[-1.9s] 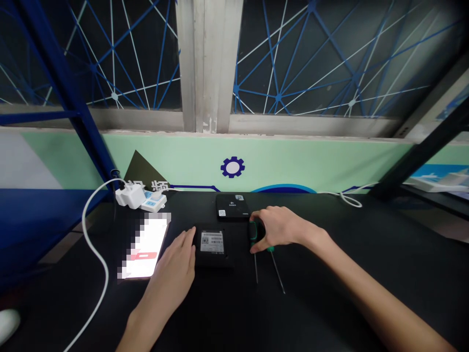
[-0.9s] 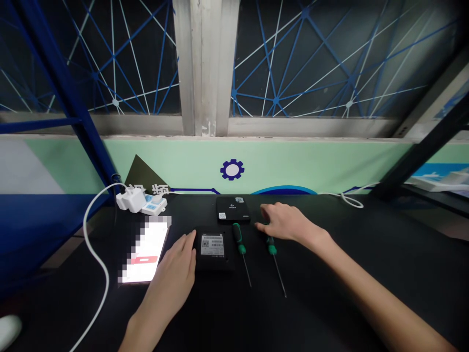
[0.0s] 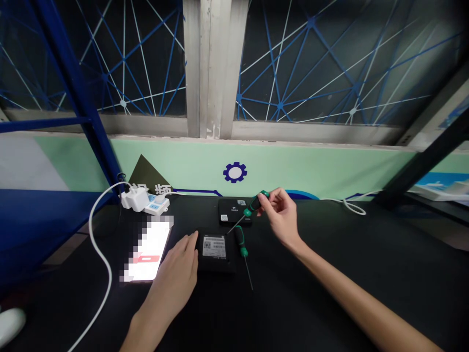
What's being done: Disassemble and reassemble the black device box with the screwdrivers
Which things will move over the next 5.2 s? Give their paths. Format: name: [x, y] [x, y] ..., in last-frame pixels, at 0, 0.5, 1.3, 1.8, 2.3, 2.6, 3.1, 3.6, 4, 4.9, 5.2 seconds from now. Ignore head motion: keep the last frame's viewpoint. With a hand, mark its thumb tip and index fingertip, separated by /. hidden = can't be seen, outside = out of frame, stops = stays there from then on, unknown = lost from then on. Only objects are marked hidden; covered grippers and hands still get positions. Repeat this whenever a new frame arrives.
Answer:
green and black screwdriver: [248, 211] [241, 214] [229, 217] stops
right hand: [259, 195]/[273, 204] [247, 203]/[256, 193] [228, 217]/[225, 218] [228, 222]/[229, 224] [223, 225]/[229, 228] [223, 224]/[228, 227] [224, 224]/[231, 228] [226, 222]/[230, 229] [226, 222]/[228, 231] [223, 226]/[236, 227] [224, 225]/[235, 228]

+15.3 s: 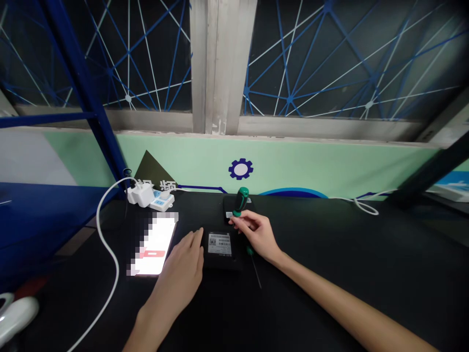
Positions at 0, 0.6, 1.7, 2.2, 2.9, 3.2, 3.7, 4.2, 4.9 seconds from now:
green and black screwdriver: [237, 212] [238, 212] [240, 211] [247, 209] [249, 217] [246, 223] [237, 233] [245, 224] [246, 223]
black device box with large label: [221, 248] [221, 248] [221, 248] [221, 248] [221, 248] [221, 248] [221, 248] [221, 248] [218, 261]
left hand: [202, 247]/[203, 229] [202, 247]/[203, 229] [202, 247]/[203, 229] [202, 247]/[203, 229] [202, 247]/[203, 229] [202, 247]/[203, 230] [201, 247]/[203, 229] [207, 250]/[207, 227] [199, 247]/[200, 245]
right hand: [232, 219]/[233, 222] [233, 220]/[231, 222] [235, 217]/[234, 219] [239, 214]/[242, 220] [238, 215]/[236, 217] [240, 218]/[230, 222] [229, 234]/[223, 234] [236, 219]/[232, 223] [236, 218]/[233, 224]

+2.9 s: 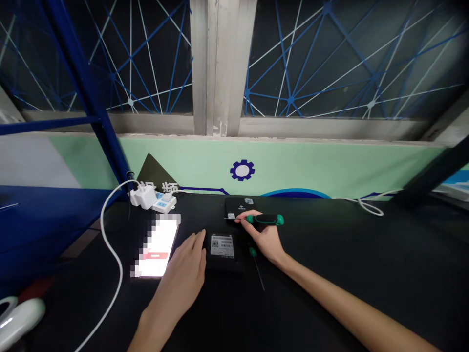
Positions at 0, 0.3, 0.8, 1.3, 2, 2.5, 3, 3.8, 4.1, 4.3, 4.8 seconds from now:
green and black screwdriver: [251, 219] [248, 225] [239, 235] [247, 225] [248, 225] [251, 224] [265, 230] [242, 214] [240, 214] [238, 214] [239, 220]
black device box with large label: [223, 250] [223, 250] [223, 250] [223, 250] [221, 263] [220, 261] [219, 255] stops
left hand: [205, 249]/[205, 231] [204, 249]/[205, 231] [204, 249]/[205, 231] [210, 252]/[209, 229] [202, 249]/[203, 247] [201, 248]/[202, 245] [202, 245]/[201, 239] [208, 249]/[204, 232] stops
right hand: [240, 217]/[238, 219] [242, 220]/[232, 224] [231, 236]/[225, 235] [238, 221]/[234, 225] [238, 220]/[235, 225] [240, 220]/[239, 219] [260, 213]/[259, 230] [233, 217]/[236, 215] [234, 216]/[230, 213] [234, 216]/[233, 215] [228, 228]/[241, 226]

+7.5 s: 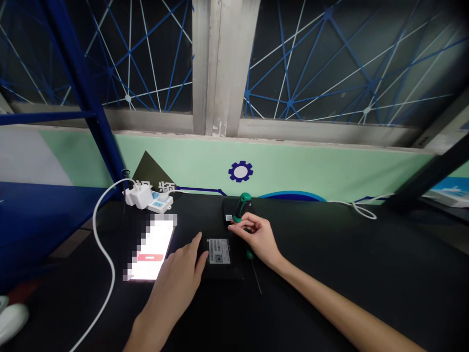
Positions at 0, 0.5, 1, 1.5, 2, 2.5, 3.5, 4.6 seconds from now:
right hand: [227, 228]/[240, 228] [229, 228]/[235, 229] [231, 226]/[232, 227] [228, 228]/[237, 228] [229, 225]/[235, 229] [231, 226]/[230, 230] [231, 224]/[235, 231] [229, 226]/[237, 230]

